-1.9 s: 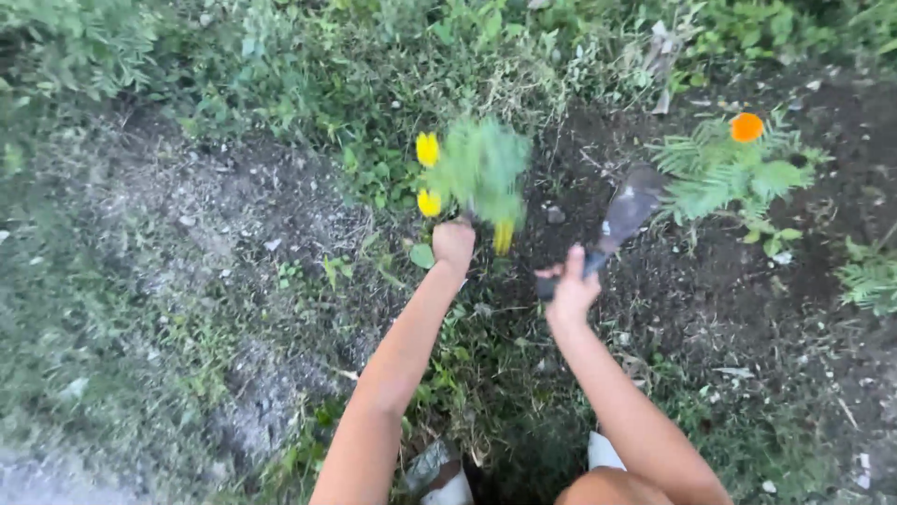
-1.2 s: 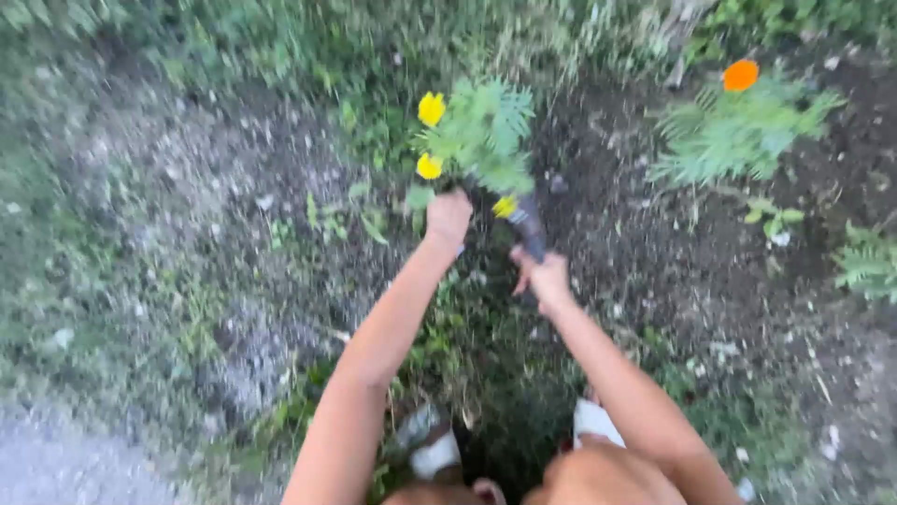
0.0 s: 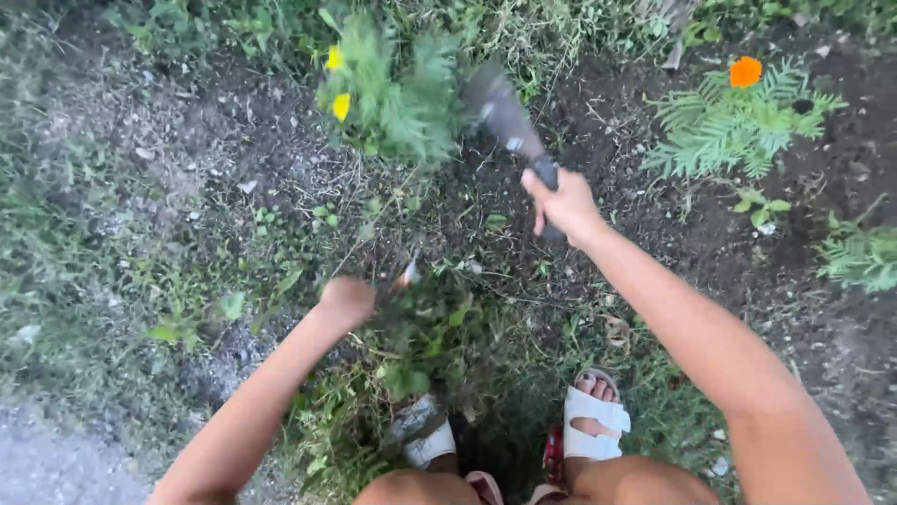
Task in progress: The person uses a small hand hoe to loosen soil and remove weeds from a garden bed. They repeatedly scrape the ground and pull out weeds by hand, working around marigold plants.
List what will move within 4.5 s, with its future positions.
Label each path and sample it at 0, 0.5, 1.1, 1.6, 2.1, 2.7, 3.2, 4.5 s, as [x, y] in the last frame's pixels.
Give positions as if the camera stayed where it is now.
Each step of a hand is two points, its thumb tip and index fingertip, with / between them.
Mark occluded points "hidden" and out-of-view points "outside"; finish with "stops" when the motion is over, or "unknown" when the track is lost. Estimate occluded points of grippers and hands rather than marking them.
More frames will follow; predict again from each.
hand hoe with flat metal blade and black handle: [521, 143] [537, 179] [535, 116] [559, 117] [486, 142] [510, 143] [567, 128] [591, 45]
small orange and silver wrapper: [408, 275] [405, 259] [401, 240] stops
left hand: [360, 307]/[357, 313] [420, 249]/[429, 226] [258, 169]/[255, 182] [472, 130]/[458, 100] [455, 118]/[444, 126] [439, 150]/[426, 150] [515, 78]/[564, 83] [457, 52]/[468, 36]
right hand: [526, 179]/[536, 201] [554, 226]/[577, 217] [532, 149]/[531, 160] [549, 147]/[537, 162] [487, 171]/[480, 192] [491, 150]/[495, 178] [570, 145]/[565, 160] [592, 51]/[579, 68]

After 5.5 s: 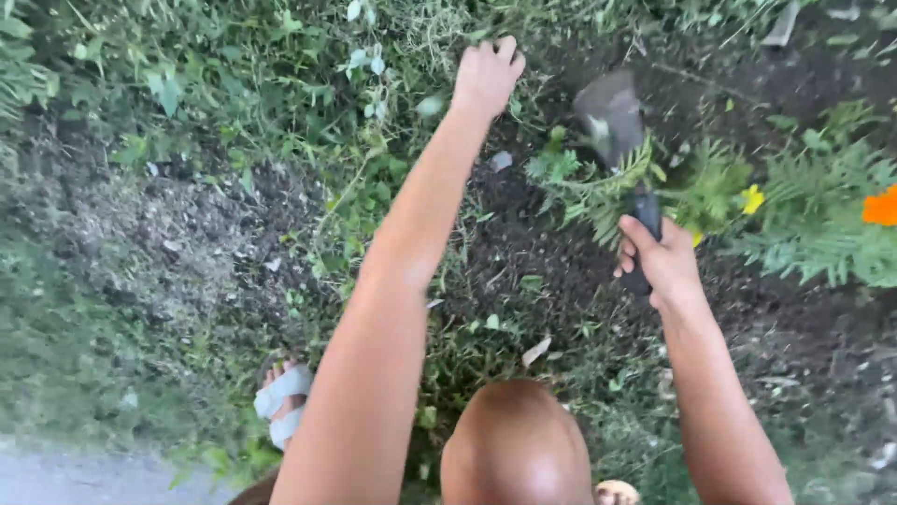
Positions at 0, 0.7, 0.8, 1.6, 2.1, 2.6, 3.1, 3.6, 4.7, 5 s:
hand hoe with flat metal blade and black handle: [626, 171] [566, 256] [526, 257] [446, 213] [507, 218] [507, 238] [443, 259] [502, 223] [405, 253] [474, 231]
clump of leafy weeds and grass: [413, 84] [413, 84] [413, 84] [382, 105] [398, 165] [327, 189] [348, 168] [339, 178] [256, 213] [271, 187]
left hand: [496, 100]/[515, 53] [399, 63]/[420, 77] [491, 128]/[508, 118] [419, 143]/[428, 131] [440, 219]/[441, 216] [403, 218]/[390, 186] [386, 202]/[386, 195] [376, 216]/[380, 209] [300, 254]/[292, 246] [380, 187]/[419, 163]
right hand: [622, 216]/[635, 236] [556, 318]/[538, 314] [527, 315]/[508, 314] [462, 239]/[458, 258] [505, 266]/[496, 277] [482, 285]/[472, 300] [446, 285]/[452, 311] [490, 261]/[475, 301] [406, 296]/[417, 313] [443, 267]/[448, 280]

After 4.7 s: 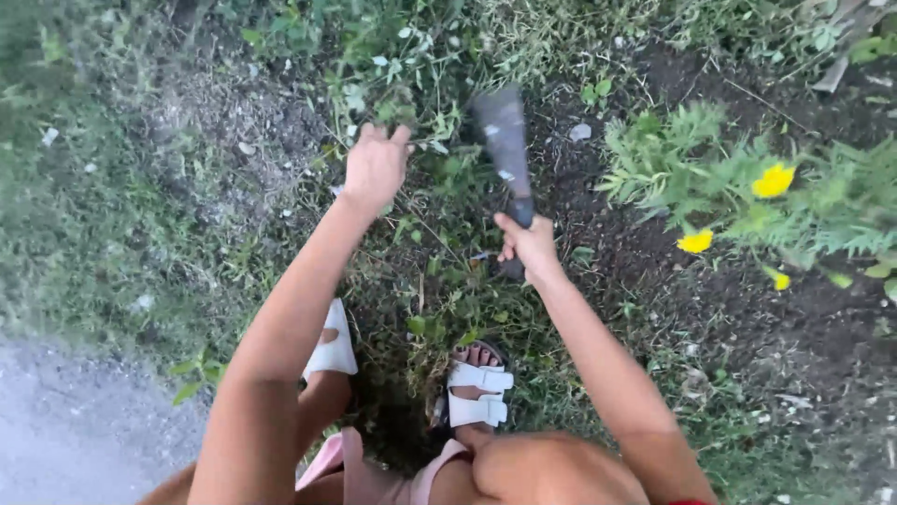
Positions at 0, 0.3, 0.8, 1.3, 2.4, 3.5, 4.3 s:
hand hoe with flat metal blade and black handle: [510, 171] [578, 165] [594, 136] [602, 77] [549, 117] [631, 47] [613, 20]
clump of leafy weeds and grass: [385, 101] [413, 75] [413, 75] [413, 75] [413, 75] [413, 75] [402, 33]
left hand: [406, 157]/[402, 146] [515, 95]/[558, 79] [504, 76]/[506, 48] [496, 77]/[506, 67] [431, 90]/[442, 64] [469, 47]/[478, 34] [440, 49]/[450, 41]
right hand: [498, 216]/[506, 234] [537, 197]/[540, 210] [570, 186]/[570, 190] [571, 136]/[600, 146] [525, 162]/[534, 168] [573, 99]/[570, 101] [564, 58]/[553, 67]

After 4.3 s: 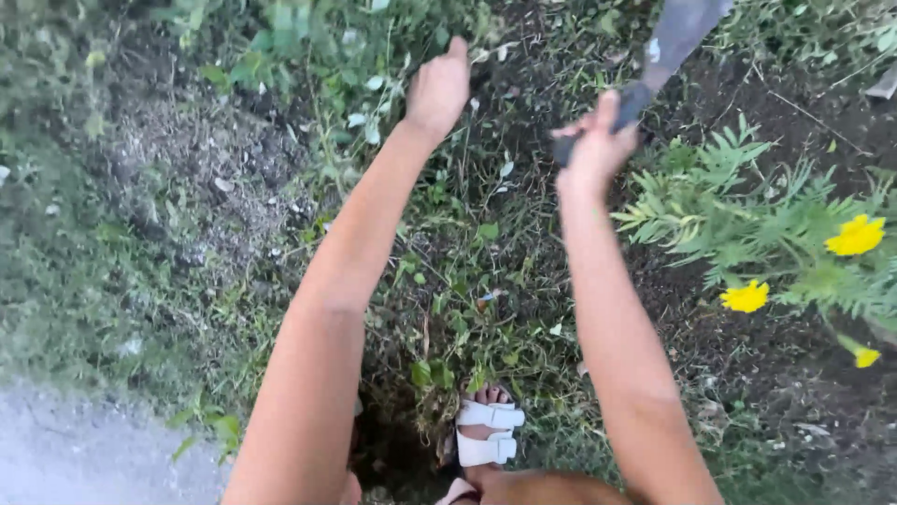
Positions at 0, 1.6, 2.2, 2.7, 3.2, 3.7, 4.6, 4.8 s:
hand hoe with flat metal blade and black handle: [659, 62] [482, 60] [554, 30] [525, 124] [559, 164] [594, 216] [518, 290] [614, 265]
clump of leafy weeds and grass: [399, 77] hidden [339, 44] [339, 130] [296, 165] [381, 175] stops
right hand: [595, 104]/[581, 112] [502, 95]/[489, 105] [531, 62]/[537, 67] [520, 182]/[530, 192] [541, 216]/[551, 228] [591, 260]/[578, 274] [518, 332]/[525, 349] [576, 303]/[564, 322]

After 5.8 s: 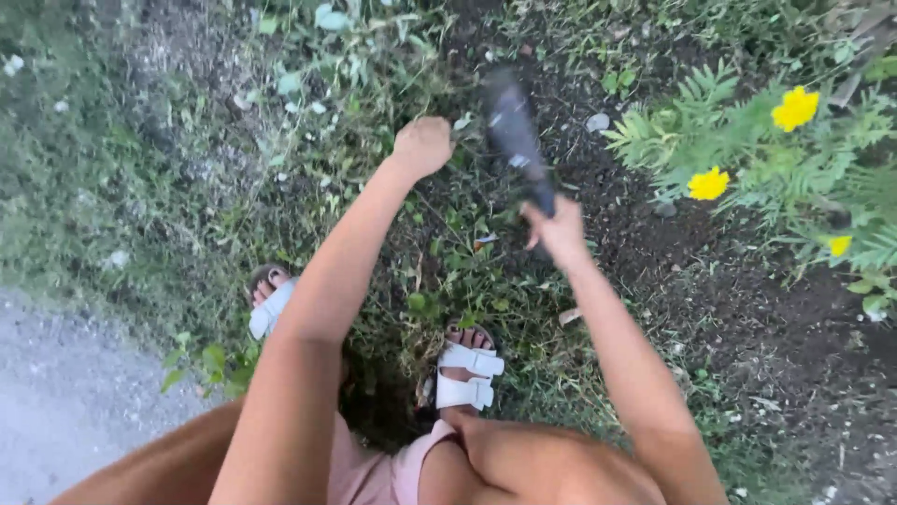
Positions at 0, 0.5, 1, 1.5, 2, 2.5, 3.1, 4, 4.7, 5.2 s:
hand hoe with flat metal blade and black handle: [524, 151] [552, 143] [559, 166] [510, 182] [529, 205] [387, 215] [503, 204] [613, 130] [454, 162] [488, 127]
clump of leafy weeds and grass: [392, 112] [391, 111] [401, 96] [391, 90] [365, 91] [292, 98] [364, 85] [380, 111] [364, 122] [173, 111]
left hand: [453, 150]/[438, 150] [441, 133]/[430, 135] [444, 135]/[440, 120] [435, 147]/[436, 153] [398, 142]/[402, 148] [239, 117]/[251, 115] [474, 128]/[466, 75] [435, 110]/[437, 121] [418, 119]/[409, 120] [199, 121]/[201, 115]
right hand: [521, 202]/[530, 213] [533, 200]/[542, 211] [555, 210]/[555, 229] [513, 226]/[509, 249] [482, 228]/[472, 247] [396, 258]/[404, 289] [516, 258]/[527, 269] [551, 174]/[539, 178] [451, 222]/[456, 225] [452, 174]/[452, 189]

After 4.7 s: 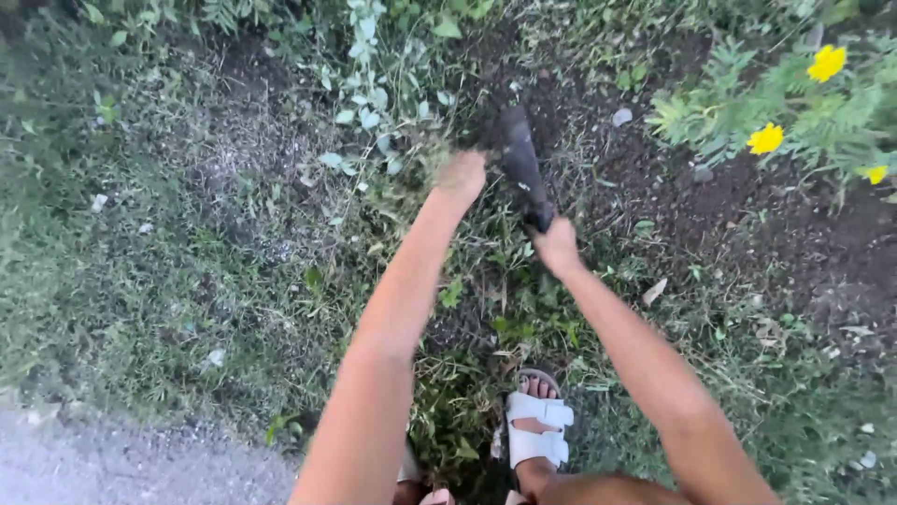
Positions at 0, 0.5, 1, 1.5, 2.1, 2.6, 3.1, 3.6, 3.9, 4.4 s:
hand hoe with flat metal blade and black handle: [527, 175] [597, 121] [546, 180] [656, 90] [508, 131] [490, 108] [483, 123] [599, 65] [445, 147] [460, 221]
clump of leafy weeds and grass: [428, 166] [292, 190] [300, 157] stops
left hand: [468, 152]/[459, 156] [301, 197]/[300, 192] [524, 110]/[531, 87] [441, 105]/[435, 112] [425, 113]/[424, 115] [387, 128]/[388, 125] [401, 116]/[437, 69] [397, 85]/[403, 77] [359, 150]/[354, 148] [392, 239]/[400, 211]
right hand: [537, 228]/[541, 230] [566, 172]/[570, 185] [542, 222]/[544, 229] [597, 120]/[588, 127] [509, 171]/[514, 181] [490, 147]/[497, 153] [474, 171]/[490, 173] [539, 84]/[539, 91] [457, 197]/[462, 200] [472, 265]/[477, 270]

